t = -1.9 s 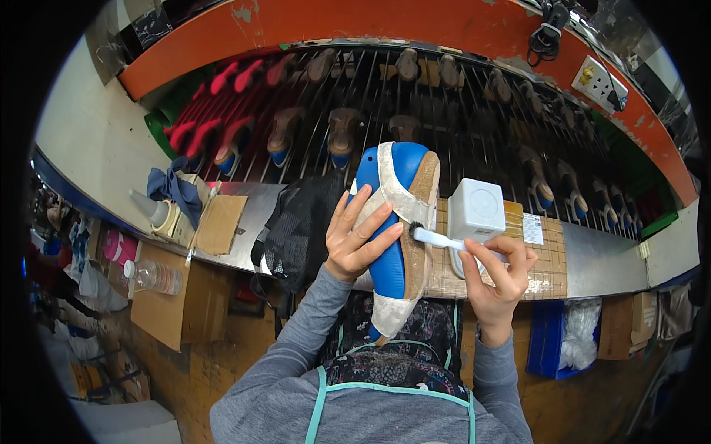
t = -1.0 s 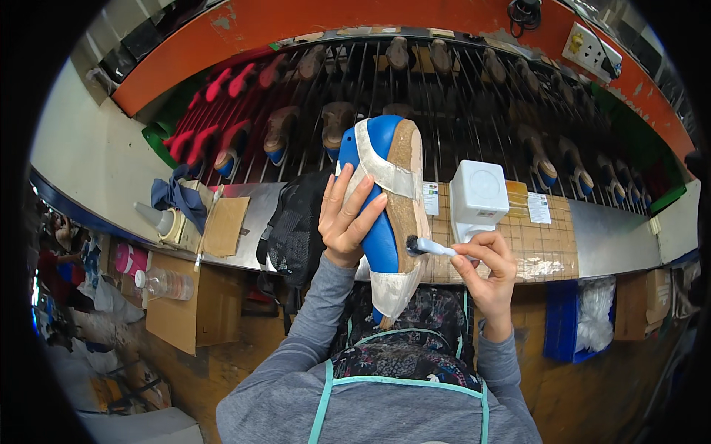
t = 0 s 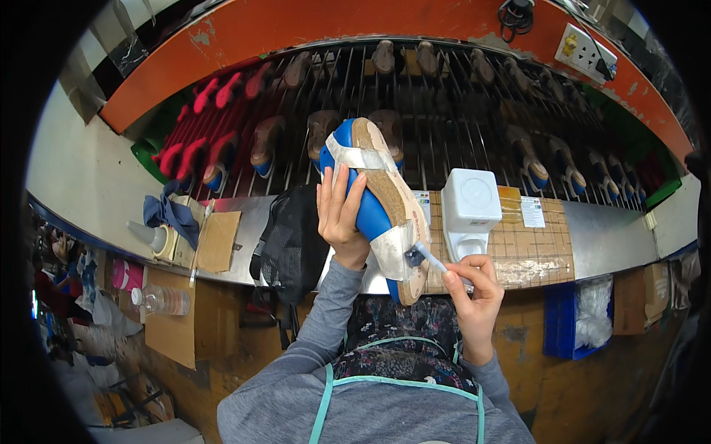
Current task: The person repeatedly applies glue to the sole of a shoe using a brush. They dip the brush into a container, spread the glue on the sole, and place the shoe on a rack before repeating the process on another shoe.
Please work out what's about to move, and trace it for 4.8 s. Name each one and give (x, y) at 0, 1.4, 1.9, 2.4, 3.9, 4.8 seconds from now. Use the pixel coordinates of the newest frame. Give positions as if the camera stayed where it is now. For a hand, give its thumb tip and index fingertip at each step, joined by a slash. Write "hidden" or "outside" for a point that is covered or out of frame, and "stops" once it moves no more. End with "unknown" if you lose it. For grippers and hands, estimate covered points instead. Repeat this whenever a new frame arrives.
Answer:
white glue brush with black bristles: (437, 264) (444, 256) (438, 231) (444, 230) (442, 245) (490, 258)
white-strapped cork sandal on blue last: (381, 209) (381, 204) (377, 205) (393, 207) (427, 283) (362, 276)
left hand: (375, 197)/(364, 174) (372, 199)/(362, 167) (366, 201)/(358, 170) (385, 213)/(376, 181) (411, 331)/(442, 297) (319, 235)/(383, 223)
right hand: (444, 275)/(446, 265) (452, 267)/(452, 257) (449, 245)/(452, 233) (450, 237)/(453, 224) (450, 245)/(450, 231) (500, 263)/(501, 260)

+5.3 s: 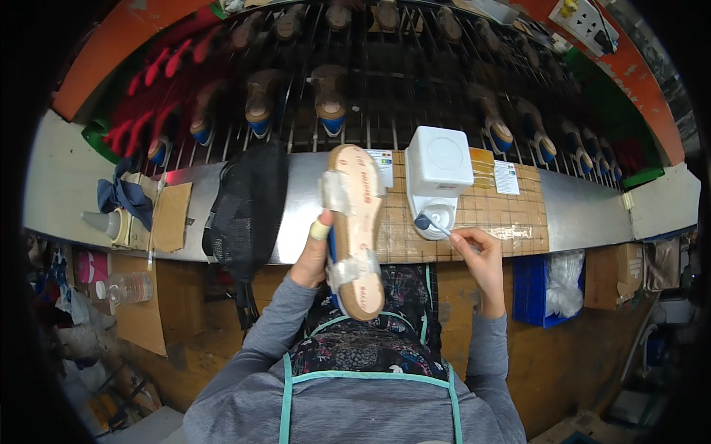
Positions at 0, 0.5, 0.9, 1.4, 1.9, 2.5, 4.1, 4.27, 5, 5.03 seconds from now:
white glue brush with black bristles: (442, 230) (412, 217) (404, 205) (410, 199) (416, 206) (402, 208) (389, 255) stops
white-strapped cork sandal on blue last: (353, 231) (372, 235) (359, 232) (363, 231) (370, 229) (359, 227) (341, 205) (341, 199) (319, 217) (319, 218)
left hand: (320, 209)/(355, 207) (370, 253)/(364, 209) (362, 254)/(349, 202) (357, 245)/(358, 200) (355, 220)/(374, 204) (322, 197)/(364, 193) (311, 177)/(343, 169) (314, 169)/(343, 163) (299, 196)/(311, 183) (300, 196)/(310, 183)
right hand: (452, 236)/(450, 234) (423, 231)/(427, 216) (415, 217)/(421, 202) (422, 208)/(425, 192) (431, 213)/(435, 198) (415, 222)/(421, 207) (402, 260)/(405, 249) (407, 256)/(409, 245) (401, 269)/(403, 258) (399, 268)/(402, 255)

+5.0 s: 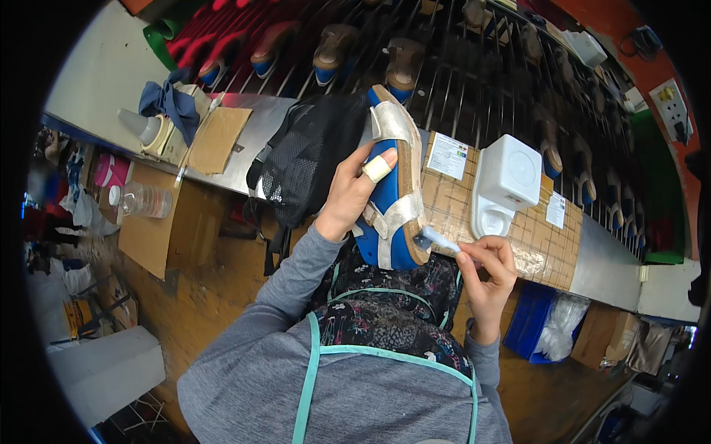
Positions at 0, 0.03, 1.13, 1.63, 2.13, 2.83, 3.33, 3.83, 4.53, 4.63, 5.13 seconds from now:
white glue brush with black bristles: (449, 244) (448, 243) (449, 230) (419, 236) (410, 258) (450, 191) (550, 194) (565, 111) (541, 114) (546, 128) (605, 148)
white-strapped cork sandal on blue last: (397, 181) (395, 181) (396, 221) (387, 256) (394, 172) (408, 174) (498, 153) (522, 84) (465, 81) stops
white-strapped cork sandal on blue last: (548, 144) (548, 144) (548, 144) (548, 144) (548, 144) (548, 144) (548, 144) (542, 131) (535, 118) (537, 123) (562, 134)
left hand: (389, 153)/(394, 145) (390, 154)/(393, 145) (411, 155)/(437, 168) (393, 203)/(433, 228) (364, 125)/(408, 134) (366, 141)/(409, 146) (405, 136)/(438, 133) (418, 183)/(448, 196) (419, 184)/(447, 190) (420, 183)/(447, 191) (425, 189)/(456, 194)
right hand: (456, 256)/(462, 246) (455, 254)/(462, 243) (455, 235)/(460, 219) (435, 237)/(436, 222) (426, 262)/(433, 252) (468, 202)/(472, 198) (513, 207)/(521, 185) (540, 103)/(544, 105) (517, 131)/(542, 116) (525, 146)/(550, 135) (585, 146)/(588, 151)

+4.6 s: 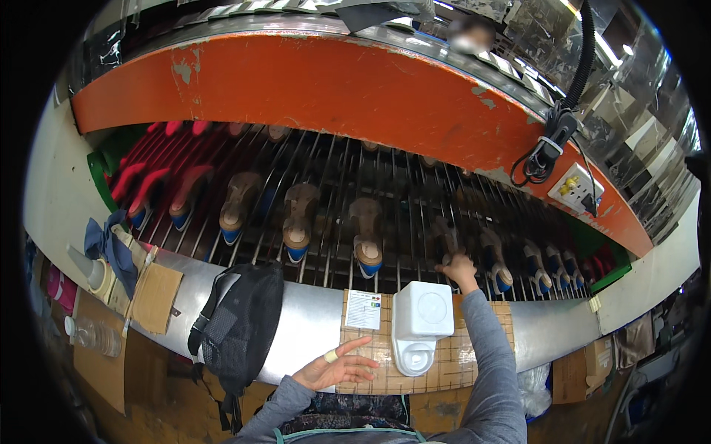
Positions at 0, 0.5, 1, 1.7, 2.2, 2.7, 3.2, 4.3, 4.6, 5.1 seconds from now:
white glue brush with black bristles: (455, 242) (512, 246) (436, 383) (432, 360) (433, 362) (434, 367) (420, 343) (433, 351) (422, 390) (418, 360)
white-strapped cork sandal on blue last: (447, 239) (468, 249) (346, 406) (242, 341) (277, 357) (368, 365) (367, 373) (369, 367) (364, 358) (363, 357)
left hand: (339, 344)/(368, 340) (344, 351)/(375, 344) (330, 428)/(369, 392) (241, 399)/(210, 312) (284, 383)/(252, 347) (374, 372)/(374, 359) (369, 378)/(375, 379) (370, 371)/(377, 373) (366, 363)/(371, 368) (361, 363)/(373, 369)
right hand: (438, 266)/(460, 246) (491, 255)/(496, 255) (410, 415)/(428, 398) (440, 366)/(443, 364) (443, 363)/(441, 368) (441, 376)/(449, 368) (426, 358)/(433, 347) (441, 363)/(448, 352) (429, 393)/(434, 381) (431, 370)/(439, 361)

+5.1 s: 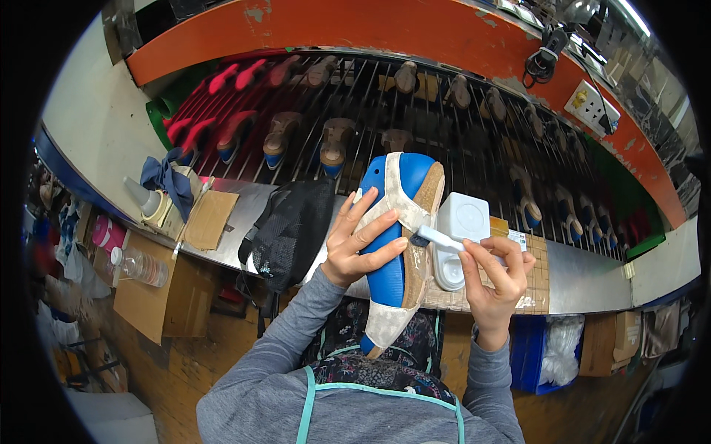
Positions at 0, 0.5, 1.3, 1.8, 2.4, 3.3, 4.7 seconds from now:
white glue brush with black bristles: (449, 242) (443, 243) (427, 284) (425, 279) (423, 261) (439, 279) (436, 248)
white-strapped cork sandal on blue last: (400, 250) (395, 245) (384, 233) (375, 225) (370, 222) (388, 217) (408, 250)
left hand: (397, 248)/(407, 243) (392, 242)/(402, 236) (387, 227)/(386, 211) (378, 218)/(371, 197) (372, 212)/(366, 191) (384, 208)/(380, 174) (398, 296)/(402, 253)
right hand: (461, 256)/(467, 242) (453, 254)/(459, 241) (437, 291)/(445, 279) (430, 288)/(430, 279) (430, 272)/(436, 261) (442, 286)/(447, 276) (439, 253)/(442, 240)

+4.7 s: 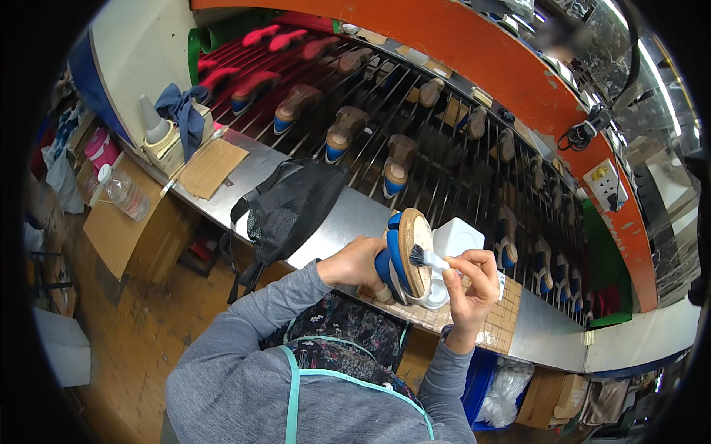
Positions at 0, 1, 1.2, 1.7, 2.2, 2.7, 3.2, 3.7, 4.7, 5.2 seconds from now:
white glue brush with black bristles: (440, 263) (437, 266) (437, 276) (430, 292) (430, 259) (449, 305) (444, 308) (427, 293) (421, 273) (435, 263)
white-strapped cork sandal on blue last: (404, 258) (401, 288) (399, 289) (396, 299) (395, 301) (372, 267) (335, 259) (392, 279) (383, 275) (393, 268)
left hand: (383, 298)/(397, 260) (377, 338)/(398, 305) (376, 341)/(398, 311) (375, 343)/(400, 318) (369, 341)/(398, 323) (344, 291)/(379, 253) (313, 200)/(377, 228) (386, 252)/(399, 263) (386, 259)/(391, 258) (391, 234)/(403, 245)
right hand: (440, 269)/(448, 258) (441, 274)/(447, 264) (437, 283)/(443, 273) (431, 297)/(436, 287) (433, 270)/(437, 261) (454, 315)/(456, 316) (452, 315)/(452, 317) (431, 303)/(440, 295) (425, 284)/(433, 274) (438, 278)/(444, 270)

